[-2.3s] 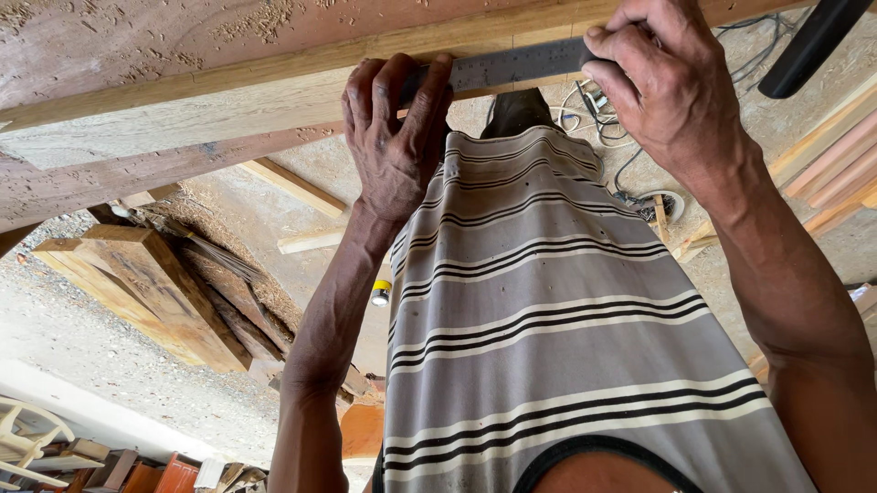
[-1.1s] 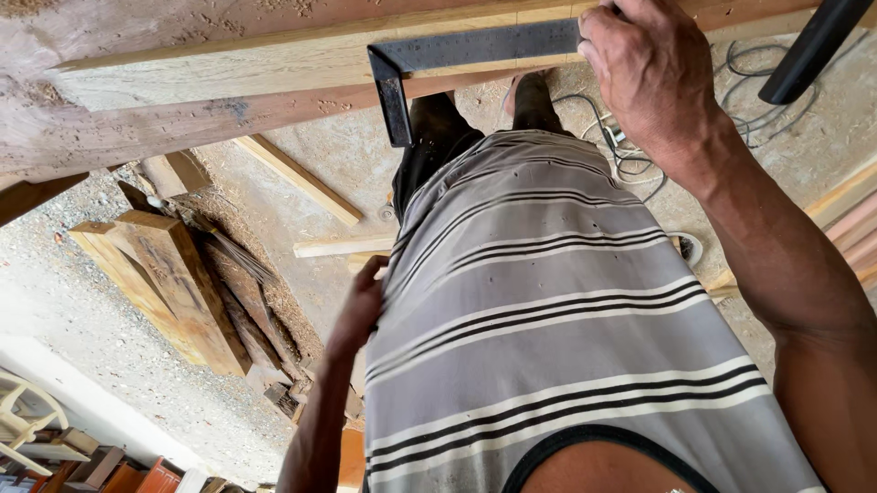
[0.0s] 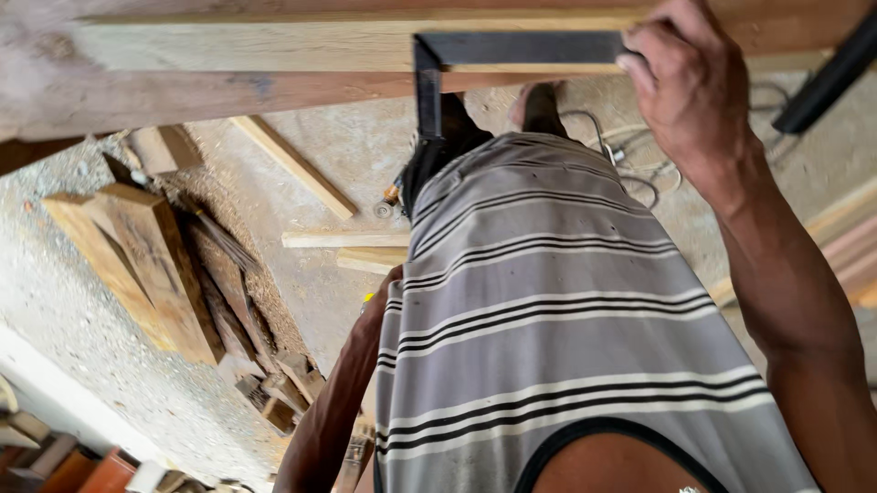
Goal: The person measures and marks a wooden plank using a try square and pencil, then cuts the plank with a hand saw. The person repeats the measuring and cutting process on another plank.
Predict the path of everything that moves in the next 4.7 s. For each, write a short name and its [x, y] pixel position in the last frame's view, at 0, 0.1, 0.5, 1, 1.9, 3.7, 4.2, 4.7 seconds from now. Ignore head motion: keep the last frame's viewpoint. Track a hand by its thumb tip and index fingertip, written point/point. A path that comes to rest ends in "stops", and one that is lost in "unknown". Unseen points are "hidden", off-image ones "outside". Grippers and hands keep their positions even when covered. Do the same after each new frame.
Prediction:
metal try square: [496, 48] [499, 49] [495, 47] [523, 47] [536, 52] hidden hidden [590, 37]
short yellow pencil: hidden hidden hidden hidden hidden [622, 74] [597, 75] [738, 47]
left hand: [412, 274]/[421, 266] [400, 283]/[413, 276] [354, 206]/[352, 206] [519, 72]/[512, 19] [515, 68]/[517, 44] unknown
right hand: [627, 61]/[639, 52] [625, 57]/[638, 53] [616, 64]/[629, 51] [619, 64]/[629, 49] [617, 71]/[630, 58] [641, 87]/[645, 78] [596, 76]/[595, 74] [743, 90]/[724, 79]

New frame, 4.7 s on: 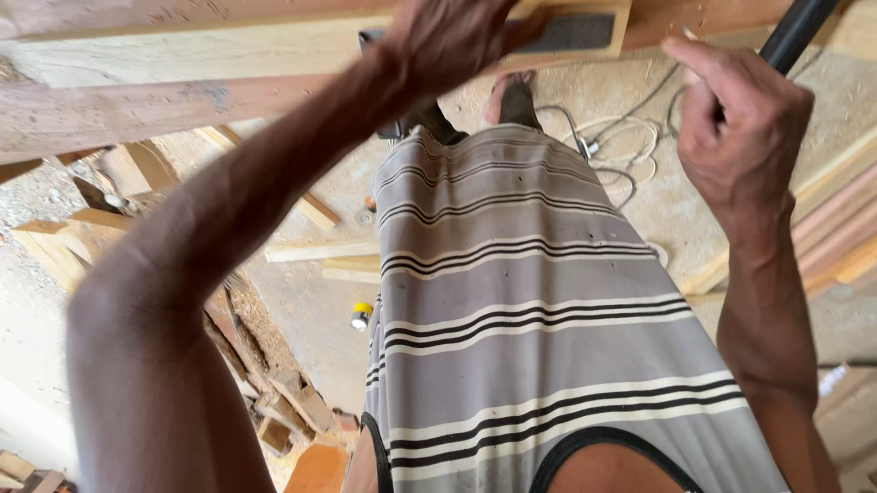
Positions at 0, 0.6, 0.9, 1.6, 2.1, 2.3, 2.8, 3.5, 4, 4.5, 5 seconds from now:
metal try square: [548, 34] [442, 155] [588, 150] [739, 89] [553, 72] [532, 69] [535, 60] [527, 70] [527, 60] [528, 53] [538, 54]
short yellow pencil: [692, 37] [575, 140] [670, 193] [748, 195] [660, 68] [610, 44] [642, 38] [641, 55] [650, 40] [654, 30] [654, 28]
pale wooden plank with pencil marks: [308, 48] [308, 48] [308, 48] [360, 57] [360, 41] [338, 47] stops
left hand: [491, 45]/[525, 1] [518, 190]/[552, 161] [425, 97]/[389, 19] [402, 116]/[400, 13] [430, 62]/outside [490, 81]/[499, 23] [481, 82]/[493, 31] [475, 82]/[486, 40] [471, 76]/[484, 34] [477, 72]/[486, 27] [478, 75]/[498, 29]
right hand: [701, 80]/[681, 69] [539, 197]/[562, 155] [621, 200]/[656, 188] [707, 185]/[739, 186] [611, 126]/[640, 93] [577, 108]/[596, 66] [620, 93]/[634, 56] [623, 103]/[632, 69] [625, 90]/[635, 57] [627, 82]/[638, 50] [624, 79]/[638, 51]

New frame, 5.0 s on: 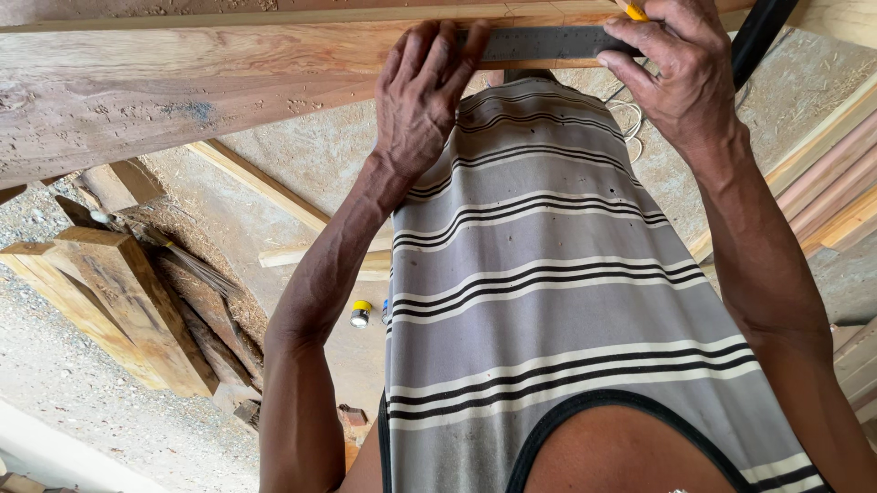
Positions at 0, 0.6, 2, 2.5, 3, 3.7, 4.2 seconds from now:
metal try square: [518, 44] [500, 53] [515, 50] [160, 50] outside outside outside
short yellow pencil: [632, 10] [612, 24] outside [783, 5] outside outside outside
black claw hammer: [762, 34] [762, 34] [762, 34] [762, 34] [762, 34] [762, 34] [814, 5]
left hand: [460, 68]/[476, 21] [493, 98]/[526, 49] [442, 83]/[448, 34] outside outside outside outside
right hand: [605, 63]/[617, 34] [598, 70]/[606, 37] outside [776, 35]/[779, 28] outside outside [749, 55]/[825, 17]

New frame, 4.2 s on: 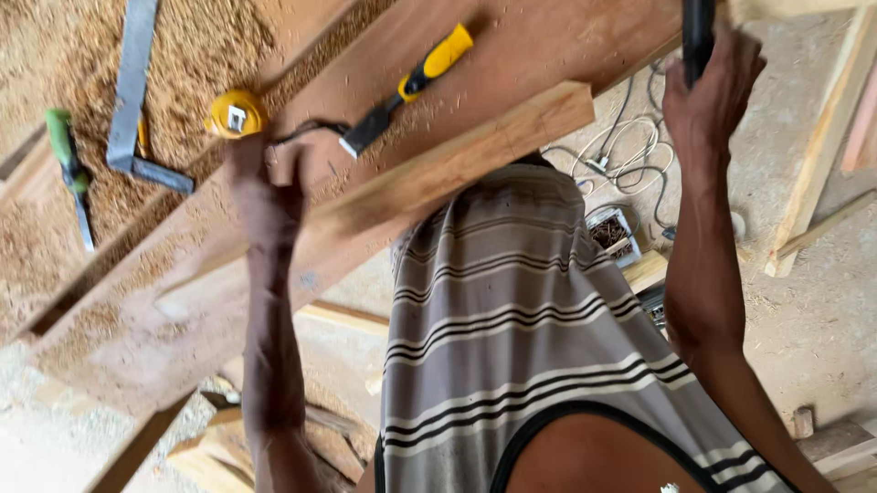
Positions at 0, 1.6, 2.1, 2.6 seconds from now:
pale wooden plank with pencil marks: [391, 194] [400, 218] [414, 218] [457, 179]
black claw hammer: [697, 30] [200, 233] [221, 233] [221, 233]
left hand: [300, 148]/[272, 124] [428, 220]/[425, 184] [420, 221]/[435, 177] [470, 193]/[530, 134]
right hand: [678, 72]/[716, 27] [286, 188]/[258, 160] unknown

